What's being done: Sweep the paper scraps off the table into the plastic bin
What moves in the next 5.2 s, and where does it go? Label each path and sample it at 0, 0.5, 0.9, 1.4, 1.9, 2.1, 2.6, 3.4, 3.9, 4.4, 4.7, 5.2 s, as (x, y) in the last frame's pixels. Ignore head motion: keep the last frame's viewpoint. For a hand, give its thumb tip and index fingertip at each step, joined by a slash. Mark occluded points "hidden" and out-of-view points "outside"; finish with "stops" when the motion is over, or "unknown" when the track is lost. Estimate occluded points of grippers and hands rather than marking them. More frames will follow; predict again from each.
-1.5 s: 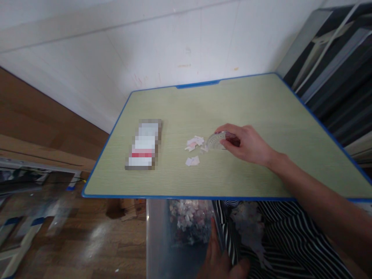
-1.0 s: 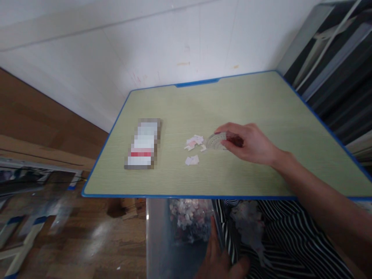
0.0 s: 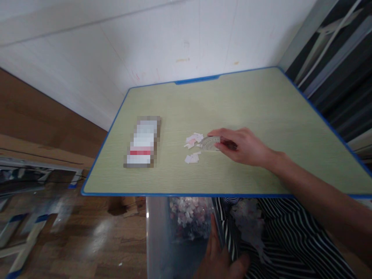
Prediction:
clear plastic protractor: (214, 144) (214, 143) (217, 146) (212, 148) (212, 149) (215, 149) (212, 148) (208, 147) (197, 162) (200, 166) (202, 172) (207, 157)
white paper scraps: (192, 158) (192, 158) (192, 158) (192, 158) (192, 158) (192, 158) (192, 158) (192, 158) (199, 161) (202, 164) (203, 166) (207, 164)
left hand: (242, 269)/(226, 219) (243, 269)/(227, 219) (242, 266)/(224, 220) (244, 269)/(229, 221) (245, 269)/(235, 221) (246, 272)/(237, 223) (245, 269)/(232, 219) (246, 270)/(238, 220) (246, 269)/(228, 220) (245, 271)/(235, 222) (243, 267)/(228, 221) (239, 268)/(242, 227)
right hand: (217, 144)/(206, 138) (216, 143)/(205, 136) (220, 144)/(208, 139) (215, 147)/(203, 142) (215, 149)/(203, 144) (216, 149)/(203, 143) (214, 147)/(203, 140) (212, 147)/(201, 140) (200, 162)/(190, 156) (207, 166)/(199, 162) (208, 169)/(206, 169) (213, 158)/(218, 161)

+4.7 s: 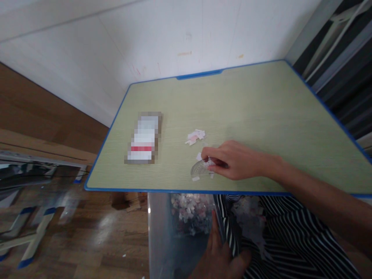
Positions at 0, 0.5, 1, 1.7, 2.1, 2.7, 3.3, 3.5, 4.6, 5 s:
clear plastic protractor: (203, 168) (209, 153) (218, 162) (221, 177) (262, 180) (257, 176) (234, 180) (235, 188) (238, 183) (239, 182)
white paper scraps: (205, 163) (209, 160) (219, 166) (242, 179) (263, 188) (262, 192) hidden hidden hidden hidden
left hand: (243, 262)/(229, 217) (239, 262)/(243, 224) (238, 263)/(250, 251) (230, 255)/(242, 244) (229, 256)/(243, 244) (226, 255)/(244, 245) (231, 257)/(244, 243) stops
right hand: (210, 166)/(208, 166) (215, 155)/(220, 157) (222, 158)/(220, 164) (226, 171)/(224, 177) (268, 173)/(259, 179) (263, 174)/(246, 168) (244, 176)/(234, 181) (238, 181)/(233, 192) (288, 197)/(294, 214) (247, 174)/(237, 182)

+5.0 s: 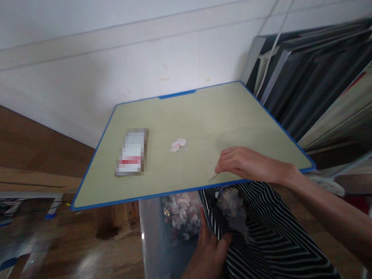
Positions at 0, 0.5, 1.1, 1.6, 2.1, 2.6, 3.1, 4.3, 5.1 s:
clear plastic protractor: (215, 176) (203, 143) (195, 143) (190, 146) (195, 141) (199, 139) (185, 161) (177, 183) (177, 177)
left hand: (221, 252)/(232, 235) (226, 252)/(234, 237) (221, 253)/(232, 228) (223, 250)/(237, 232) (224, 249)/(226, 216) (227, 250)/(225, 214) (228, 249)/(219, 212) (229, 250)/(227, 214) (231, 251)/(225, 216)
right hand: (219, 168)/(214, 177) (205, 144)/(205, 143) (196, 141)/(195, 139) (192, 146)/(190, 144) (196, 140)/(199, 143) (201, 138)/(206, 142) (189, 161)/(196, 164) (178, 180)/(176, 174) (181, 181)/(169, 175)

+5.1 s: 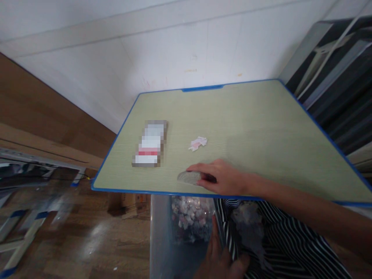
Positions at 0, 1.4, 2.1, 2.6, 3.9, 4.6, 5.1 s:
clear plastic protractor: (192, 178) (207, 144) (214, 137) (217, 137) (221, 146) (224, 155) (224, 156)
pink and white paper scraps: (198, 143) (194, 150) stops
left hand: (239, 269)/(237, 229) (241, 269)/(238, 226) (236, 271)/(250, 257) (238, 268)/(238, 228) (237, 268)/(241, 231) (236, 268)/(238, 227) (240, 273)/(249, 253)
right hand: (197, 183)/(184, 174) (211, 146)/(215, 149) (220, 140)/(226, 143) (222, 137)/(226, 142) (225, 145)/(234, 151) (225, 152)/(239, 158) (223, 154)/(238, 158)

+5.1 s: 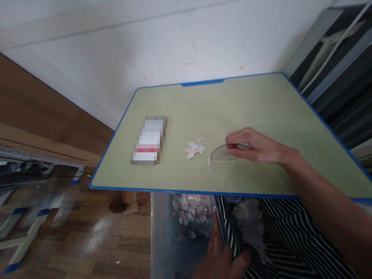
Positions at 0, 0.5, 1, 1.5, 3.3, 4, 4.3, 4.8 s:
clear plastic protractor: (226, 153) (214, 157) (224, 154) (211, 170) (254, 158) (258, 180) (265, 183) (217, 143)
left hand: (240, 267)/(249, 248) (236, 265)/(252, 251) (229, 264)/(247, 254) (234, 265)/(250, 253) (231, 261)/(248, 251) (234, 263)/(247, 249) (232, 261)/(249, 249) (232, 272)/(251, 259)
right hand: (225, 150)/(240, 155) (219, 154)/(231, 159) (225, 153)/(240, 160) (216, 170)/(232, 172) (262, 159)/(265, 165) (266, 179)/(272, 187) (273, 182)/(278, 191) (223, 145)/(226, 151)

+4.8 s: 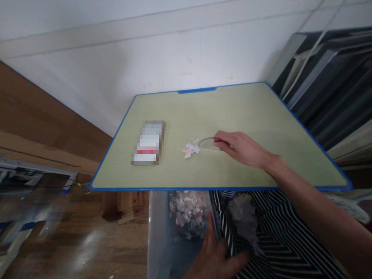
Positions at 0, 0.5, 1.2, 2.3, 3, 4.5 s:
clear plastic protractor: (212, 143) (216, 155) (223, 152) (225, 164) (225, 176) (232, 161)
left hand: (230, 267)/(247, 251) (230, 264)/(244, 250) (232, 261)/(245, 248) stops
right hand: (216, 145)/(220, 150) (216, 149)/(224, 155) (224, 148)/(234, 155) (228, 166)/(231, 170) (232, 174)/(233, 176) (238, 166)/(240, 170)

